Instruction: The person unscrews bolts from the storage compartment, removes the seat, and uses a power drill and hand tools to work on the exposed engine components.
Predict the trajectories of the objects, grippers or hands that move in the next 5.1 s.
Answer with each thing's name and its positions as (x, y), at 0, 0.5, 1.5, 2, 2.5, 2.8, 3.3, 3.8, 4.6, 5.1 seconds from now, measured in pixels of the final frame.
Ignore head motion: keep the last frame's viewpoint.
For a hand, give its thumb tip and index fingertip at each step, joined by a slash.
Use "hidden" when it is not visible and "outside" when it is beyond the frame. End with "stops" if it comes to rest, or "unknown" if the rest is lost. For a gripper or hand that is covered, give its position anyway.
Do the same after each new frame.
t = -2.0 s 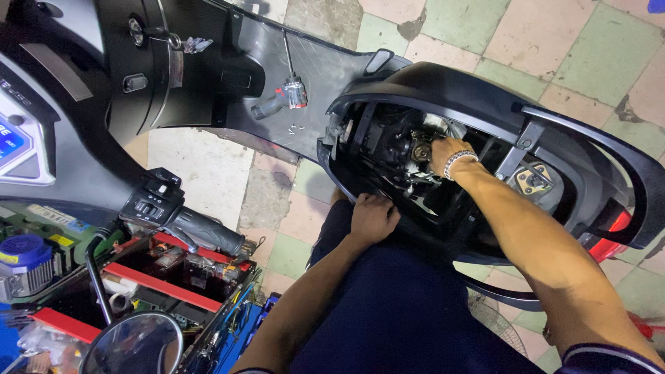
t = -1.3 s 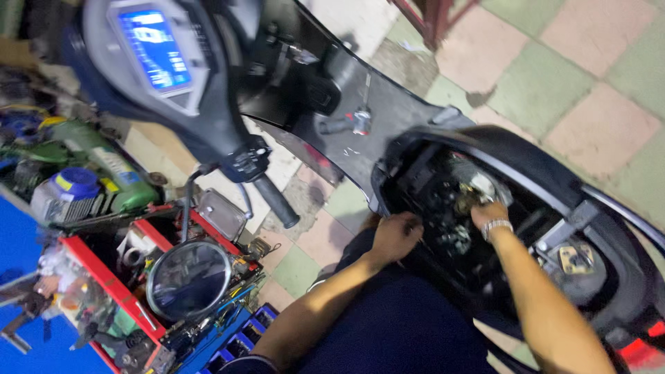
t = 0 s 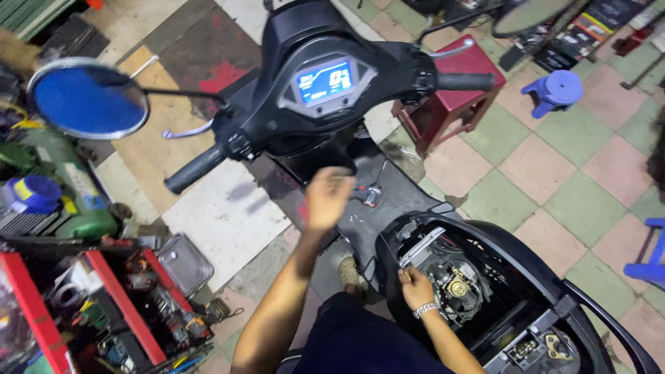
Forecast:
yellow-handled screwdriver: (403, 272) (414, 273) (415, 279) (416, 281) (401, 271) (369, 259) (369, 261) (368, 264) (375, 271) (432, 284)
left hand: (353, 175)/(350, 168) (456, 77)/(460, 64) (450, 90)/(462, 65) (452, 88)/(468, 54) (339, 149)/(331, 138) (227, 170)/(188, 122) (219, 161)/(198, 139) (223, 156)/(189, 110) (225, 160)/(199, 126) (394, 274)/(400, 250)
right hand: (398, 267)/(400, 271) (408, 267)/(408, 270) (411, 275)/(411, 278) (411, 275)/(411, 276) (396, 267)/(396, 270) (364, 257)/(368, 259) (363, 259)/(368, 264) (364, 264)/(367, 267) (369, 270)/(371, 270) (424, 278)/(433, 276)

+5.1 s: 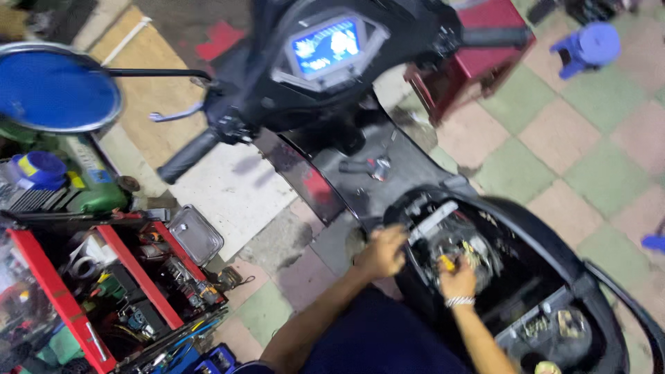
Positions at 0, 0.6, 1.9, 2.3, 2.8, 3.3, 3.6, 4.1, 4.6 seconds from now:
yellow-handled screwdriver: (445, 261) (495, 286) (484, 272) (484, 273) (485, 271) (445, 258) (413, 244) (395, 236) (499, 284)
left hand: (406, 254)/(413, 229) (423, 297)/(435, 273) (421, 295)/(432, 274) (420, 297)/(430, 274) (420, 298)/(430, 274) (423, 263)/(421, 236) (246, 166)/(209, 135) (322, 190)/(314, 167) (423, 295)/(440, 272)
right hand: (436, 255)/(447, 253) (494, 279)/(501, 280) (487, 268)/(489, 273) (480, 268)/(488, 272) (476, 276)/(487, 277) (443, 255)/(440, 264) (412, 244)/(410, 244) (392, 237)/(393, 234) (492, 271)/(499, 275)

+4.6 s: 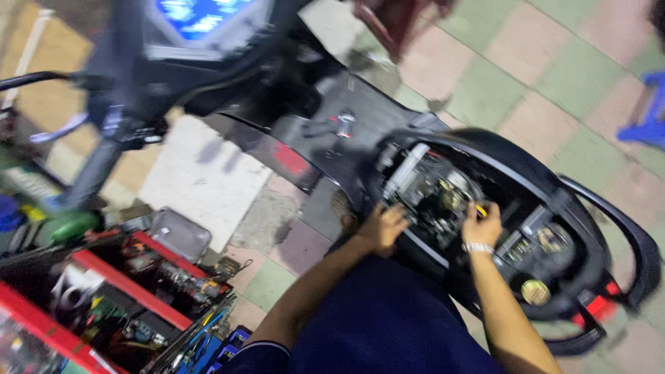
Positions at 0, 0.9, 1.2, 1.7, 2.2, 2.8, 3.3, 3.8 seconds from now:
yellow-handled screwdriver: (479, 209) (472, 209) (472, 208) (472, 207) (465, 201) (440, 200) (416, 199) (349, 168)
left hand: (406, 239)/(419, 213) (402, 246)/(412, 218) (403, 244)/(412, 217) (402, 243)/(412, 217) (402, 245)/(412, 217) (399, 238)/(408, 215) (415, 214)/(412, 194) (355, 171)/(354, 176)
right hand: (471, 198)/(478, 201) (471, 204)/(474, 203) (470, 202)/(474, 202) (470, 202)/(475, 201) (458, 213)/(465, 198) (451, 201)/(466, 199) (407, 201)/(415, 188) unknown

